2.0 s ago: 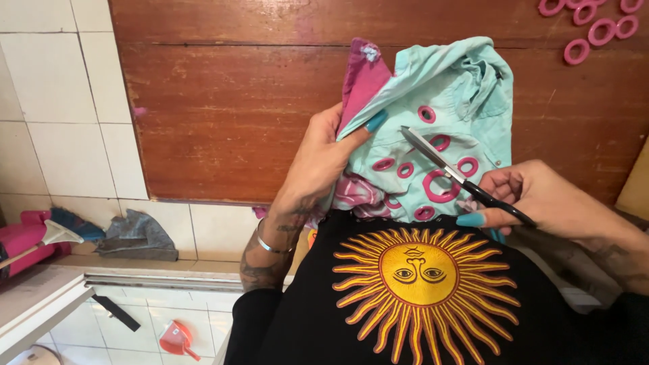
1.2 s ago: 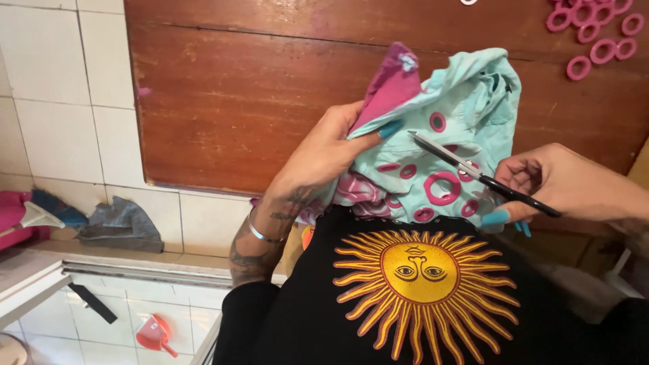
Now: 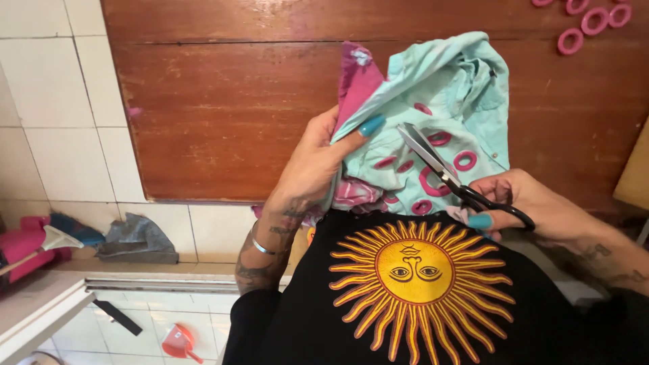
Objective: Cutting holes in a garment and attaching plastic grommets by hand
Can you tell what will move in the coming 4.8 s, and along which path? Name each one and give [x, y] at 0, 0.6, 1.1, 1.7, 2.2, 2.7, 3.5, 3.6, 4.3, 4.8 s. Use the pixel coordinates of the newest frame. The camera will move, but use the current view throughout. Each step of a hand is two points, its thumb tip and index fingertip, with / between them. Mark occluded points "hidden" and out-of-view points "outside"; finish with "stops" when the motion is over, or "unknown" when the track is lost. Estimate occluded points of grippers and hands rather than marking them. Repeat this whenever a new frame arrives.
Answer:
mint and pink garment: [426, 127] [427, 131] [425, 131] [422, 134] [416, 139] [416, 143] [422, 142] [420, 140] stops
black-handled scissors: [456, 187] [452, 189] [452, 187] [457, 183] [520, 122] [506, 123] [490, 148] [484, 153] [483, 163] [470, 163]
left hand: [374, 129]/[384, 110] [375, 128]/[384, 114] [373, 130]/[382, 117] [372, 131]/[382, 116] [370, 139]/[380, 123] [373, 143]/[387, 127] [374, 145]/[383, 133] [372, 144]/[381, 132] [370, 136]/[376, 130] [367, 134]/[375, 124]
right hand: [465, 223]/[465, 220] [450, 225]/[478, 224] [453, 223]/[464, 220] [458, 224]/[483, 215] [569, 150]/[564, 120] [561, 137]/[553, 107] [528, 168]/[533, 149] [496, 186]/[518, 148] [485, 198]/[527, 172] [486, 197]/[505, 170]

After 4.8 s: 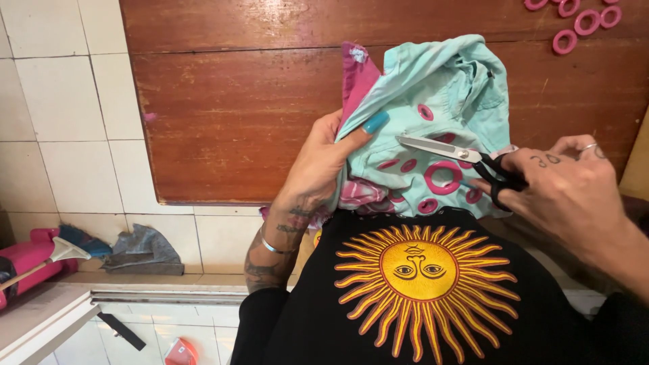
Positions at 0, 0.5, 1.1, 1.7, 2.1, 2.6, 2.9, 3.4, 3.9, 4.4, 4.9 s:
mint and pink garment: [426, 128] [428, 129] [420, 132] [414, 133] [413, 135] [405, 136] [403, 136] [403, 142] [397, 150] [395, 151] [390, 160]
black-handled scissors: [475, 157] [468, 169] [502, 124] [497, 118] [496, 109] [493, 111] [492, 105] [489, 98] [489, 97] [469, 96] [463, 103]
left hand: [374, 125]/[381, 118] [375, 130]/[380, 120] [377, 134]/[386, 126] [374, 137]/[387, 125] [372, 142]/[384, 128] [369, 143]/[383, 131] [369, 144]/[382, 130] [369, 152]/[382, 136] [368, 158]/[383, 149] [366, 160]/[381, 147] [368, 166]/[374, 162]
right hand: [492, 189]/[509, 162] [464, 198]/[495, 179] [526, 127]/[552, 114] [531, 117]/[541, 98] [499, 94]/[562, 99] [499, 100]/[552, 87] [506, 101]/[550, 83] [488, 87]/[543, 75] [489, 79]/[529, 54] [468, 76]/[514, 51] [463, 86]/[505, 64]

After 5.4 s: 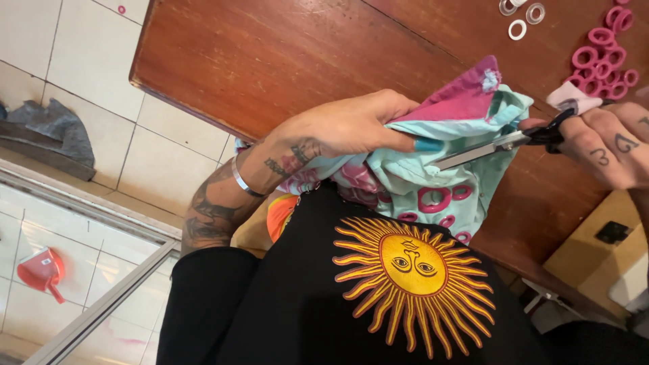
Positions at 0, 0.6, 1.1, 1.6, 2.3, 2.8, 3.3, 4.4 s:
mint and pink garment: [442, 152] [437, 156] [437, 155] [439, 153] [446, 146] [467, 132] [466, 129] [481, 119]
black-handled scissors: [515, 140] [507, 144] [508, 144] [516, 143] [531, 140] [556, 203] [565, 183] [555, 180]
left hand: [416, 149]/[419, 148] [414, 156]/[426, 154] [412, 151]/[426, 150] [416, 147]/[420, 146] [419, 133]/[443, 122] [454, 53]/[459, 48] [442, 58]/[441, 55] [456, 50]/[449, 38]
right hand: [523, 122]/[576, 124] [537, 146]/[554, 127] [515, 131]/[562, 134] [527, 135]/[579, 136] [563, 158]/[586, 147] [549, 236]/[572, 235] [574, 218]/[591, 209] outside

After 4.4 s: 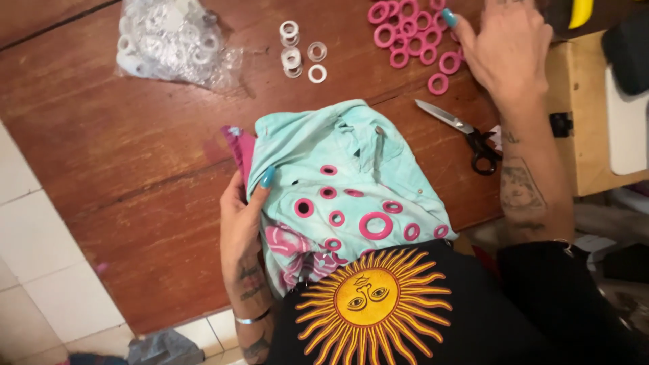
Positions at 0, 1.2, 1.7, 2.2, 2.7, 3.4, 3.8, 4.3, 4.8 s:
mint and pink garment: [340, 188] [311, 210] [310, 232] [329, 277] [349, 344] [350, 348] [345, 344] [333, 364] outside
pink plastic grommet: hidden [288, 200] [272, 220] hidden hidden outside [338, 357] outside outside
left hand: [269, 179]/[265, 162] [276, 207]/[272, 192] [281, 231]/[273, 226] [282, 276]/[280, 247] outside outside outside outside outside
right hand: [455, 17]/[491, 7] [285, 190]/[303, 188] [302, 194]/[311, 195] [304, 242]/[287, 231] [379, 336]/[363, 336] [383, 357]/[372, 344] [383, 350]/[372, 331] [370, 357]/[367, 347] [362, 350]/[362, 331]

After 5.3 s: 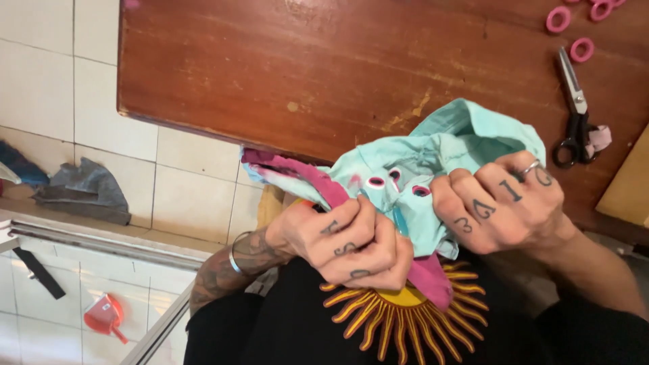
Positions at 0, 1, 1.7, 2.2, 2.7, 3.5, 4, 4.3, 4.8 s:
mint and pink garment: [416, 177] [406, 184] [407, 182] [409, 176] [423, 172] [414, 164] [409, 135] [402, 113] [421, 79]
pink plastic grommet: [421, 190] [433, 189] [438, 173] [452, 176] hidden hidden hidden [467, 52] [460, 25]
left hand: [392, 249]/[396, 240] [415, 259]/[421, 254] [424, 248]/[426, 244] [398, 242]/[402, 233] [416, 191]/[422, 174] [413, 173]/[417, 151] [395, 71]/[415, 32] [380, 39]/outside [413, 26]/[476, 3]
right hand: [444, 182]/[449, 186] [429, 197]/[435, 187] [495, 135]/[479, 149] [474, 169]/[444, 150] [454, 197]/[444, 165] [454, 169]/[441, 159] [438, 69]/[438, 48] [456, 52]/outside [470, 25]/outside

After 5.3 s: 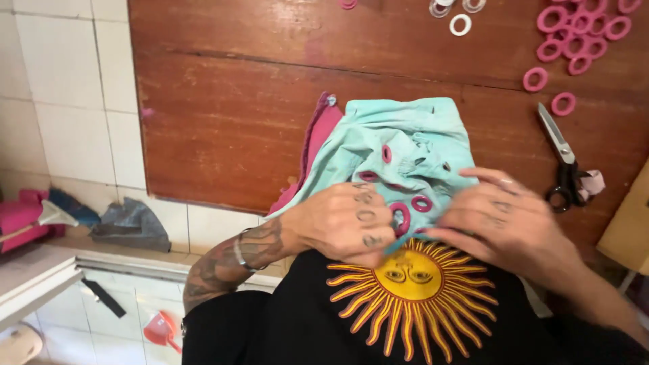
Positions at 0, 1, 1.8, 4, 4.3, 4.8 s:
mint and pink garment: [385, 162] [385, 162] [385, 162] [438, 205] [450, 167] [452, 156]
pink plastic grommet: [421, 232] [430, 174] [418, 167] [608, 144] [443, 181] [439, 169]
left hand: [399, 247]/[382, 235] [412, 225]/[428, 149] [413, 161]/[424, 162] [392, 110]/[388, 118] [359, 161]/[352, 136] [379, 153]/[382, 143]
right hand: [429, 234]/[442, 219] [414, 180]/[401, 183] [415, 172]/[433, 161] [582, 126]/[577, 130] [444, 181]/[448, 177] [446, 164]/[457, 164]

